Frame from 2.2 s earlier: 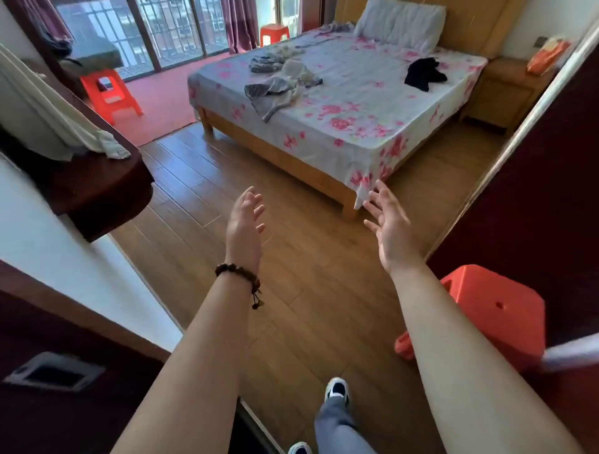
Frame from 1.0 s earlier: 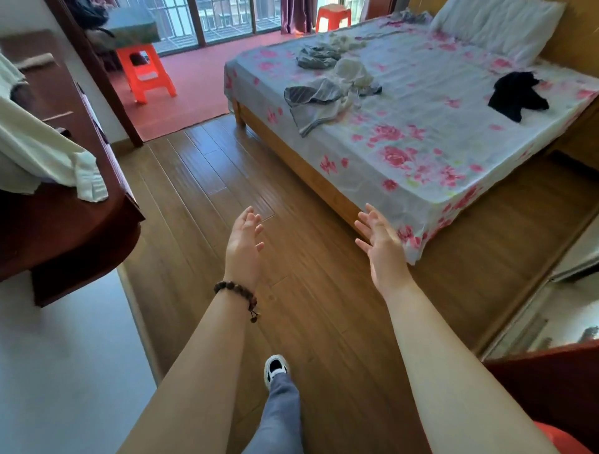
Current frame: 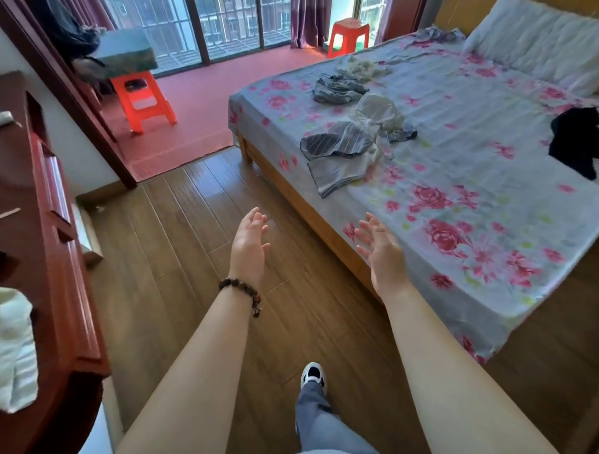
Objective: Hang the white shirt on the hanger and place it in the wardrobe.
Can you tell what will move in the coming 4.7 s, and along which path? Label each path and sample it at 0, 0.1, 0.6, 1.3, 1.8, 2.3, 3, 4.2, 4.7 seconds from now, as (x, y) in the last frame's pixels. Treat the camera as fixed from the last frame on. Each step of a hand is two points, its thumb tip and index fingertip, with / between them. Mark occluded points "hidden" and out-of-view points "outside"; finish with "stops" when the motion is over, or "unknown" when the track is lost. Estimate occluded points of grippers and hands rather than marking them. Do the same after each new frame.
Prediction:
gold wire hanger: hidden hidden hidden (372, 132) (372, 132) (372, 132) (372, 132) (411, 138) (423, 171)
left hand: (255, 215)/(257, 207) (259, 182)/(260, 178) (272, 124)/(272, 126) (285, 66)/(287, 72) (327, 50)/(329, 57) (361, 40)/(363, 46) (381, 74)/(381, 73) (404, 124)/(404, 125) (420, 154)/(419, 156)
right hand: (373, 221)/(364, 214) (375, 194)/(366, 189) (359, 133)/(354, 131) (347, 84)/(347, 85) (379, 74)/(381, 75) (405, 68)/(407, 72) (404, 89)/(408, 93) (419, 141)/(421, 140) (433, 173)/(434, 172)

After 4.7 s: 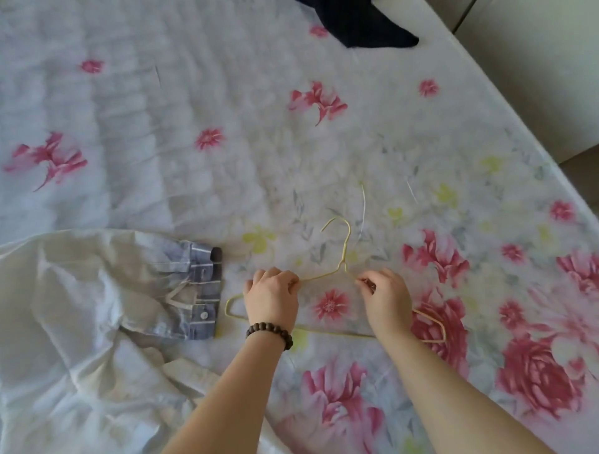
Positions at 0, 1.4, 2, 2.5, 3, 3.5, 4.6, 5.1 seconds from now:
white shirt with gray striped trim: (94, 342) outside outside outside outside outside hidden hidden
gold wire hanger: (337, 295) (324, 277) stops
left hand: (291, 280)/(295, 283) outside outside unknown
right hand: (359, 285)/(360, 282) (16, 401)/outside outside outside outside (22, 416)/(20, 397) unknown

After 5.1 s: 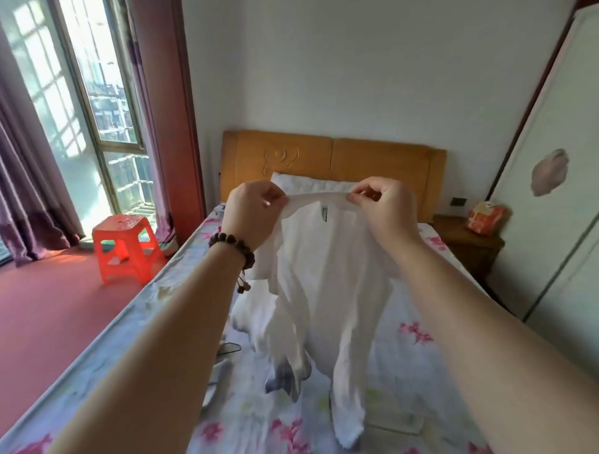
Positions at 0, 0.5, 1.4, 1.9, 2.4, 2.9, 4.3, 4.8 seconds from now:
white shirt with gray striped trim: (318, 300) (338, 325) (359, 394) (362, 401) (363, 397) (373, 374) (353, 285) (367, 271)
gold wire hanger: (388, 421) (388, 421) (388, 421) (426, 446) (430, 427) (461, 359) (462, 190) (444, 179)
left hand: (282, 196)/(283, 199) (310, 250)/(312, 252) (370, 376)/(370, 378) (371, 400)/(373, 400) (371, 387)/(372, 387) (365, 315)/(367, 314) (383, 152)/(383, 153) (432, 129)/(423, 134)
right hand: (347, 194)/(348, 195) (361, 248)/(362, 249) (420, 392)/(436, 381) (418, 436)/(422, 435) (428, 422)/(429, 420) (445, 336)/(444, 329) (470, 151)/(472, 152) (443, 145)/(445, 144)

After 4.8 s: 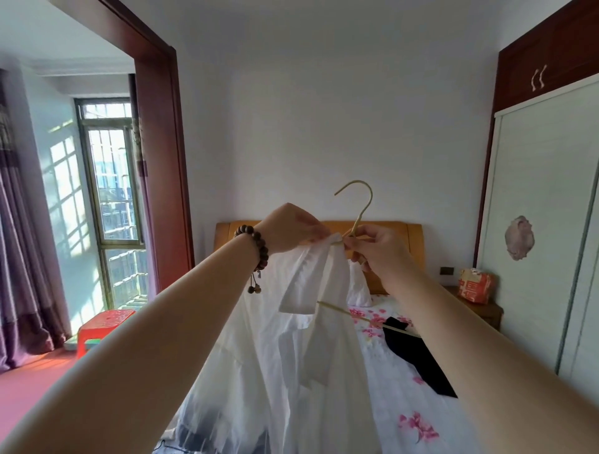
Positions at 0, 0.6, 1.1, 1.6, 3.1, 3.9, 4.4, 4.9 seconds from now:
white shirt with gray striped trim: (290, 356) (276, 353) (259, 350) (270, 334) (272, 331) (282, 337) (290, 340) (304, 341)
gold wire hanger: (348, 267) (316, 261) (295, 243) (307, 224) (307, 227) (286, 243) (288, 256) (292, 256)
left hand: (329, 229)/(326, 233) (305, 233)/(304, 234) (284, 216)/(280, 217) (292, 200)/(293, 201) (287, 204)/(294, 205) (266, 218)/(273, 222) (277, 235)/(278, 240) (287, 232)/(282, 237)
right hand: (343, 240)/(344, 239) (352, 233)/(349, 229) (329, 272)/(328, 267) (304, 306)/(302, 295) (311, 307)/(328, 286) (366, 279)/(363, 274) (386, 241)/(384, 237) (392, 203)/(392, 202)

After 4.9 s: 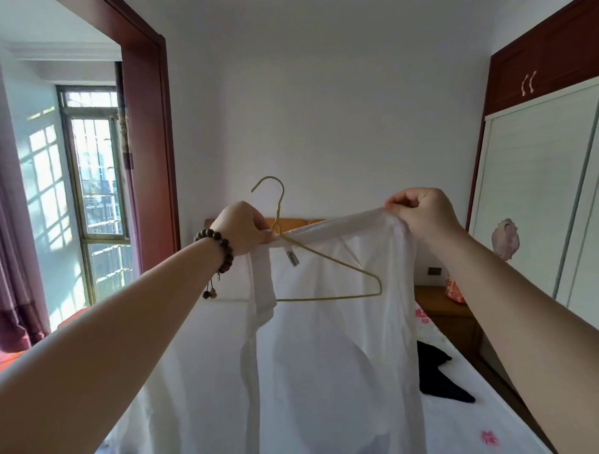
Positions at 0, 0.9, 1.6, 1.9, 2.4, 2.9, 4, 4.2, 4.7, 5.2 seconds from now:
white shirt with gray striped trim: (290, 346) (310, 338) (333, 346) (335, 344) (318, 340) (317, 331) (321, 329) (314, 326) (307, 330) (334, 322)
gold wire hanger: (279, 257) (311, 237) (334, 251) (341, 245) (333, 242) (319, 237) (326, 211) (320, 209) (315, 215) (325, 210)
left hand: (274, 232)/(269, 237) (301, 215)/(302, 216) (298, 217)/(302, 218) (266, 254)/(270, 243) (266, 225)/(271, 221) (328, 210)/(326, 213) (335, 181)/(330, 184) (329, 180)/(325, 184) (325, 183)/(323, 186) (337, 179)/(331, 186)
right hand: (384, 204)/(384, 202) (334, 258)/(334, 257) (328, 208)/(330, 211) (337, 201)/(337, 205) (328, 200)/(328, 203) (331, 189)/(331, 196) (360, 286)/(359, 290) (338, 282)/(336, 285) (303, 288)/(299, 290) (292, 299)/(315, 282)

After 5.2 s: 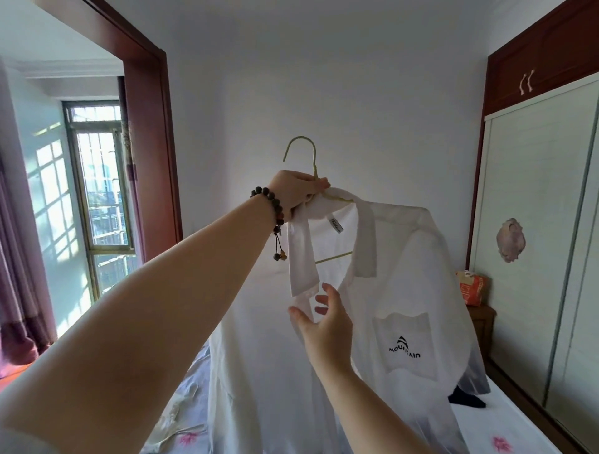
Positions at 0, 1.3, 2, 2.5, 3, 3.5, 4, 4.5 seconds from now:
white shirt with gray striped trim: (332, 328) (300, 332) (353, 344) (408, 357) (427, 393) outside outside hidden
gold wire hanger: (320, 215) (307, 228) (339, 242) (398, 249) (423, 253) (558, 287) hidden hidden
left hand: (331, 185)/(326, 192) (312, 200)/(316, 203) (345, 205)/(352, 212) (400, 212)/(392, 226) (472, 297)/(463, 299) outside unknown
right hand: (289, 305)/(313, 288) (352, 204)/(349, 195) (359, 235)/(359, 242) (407, 236)/(405, 243) (422, 249)/(428, 261) (583, 368)/(592, 381) unknown

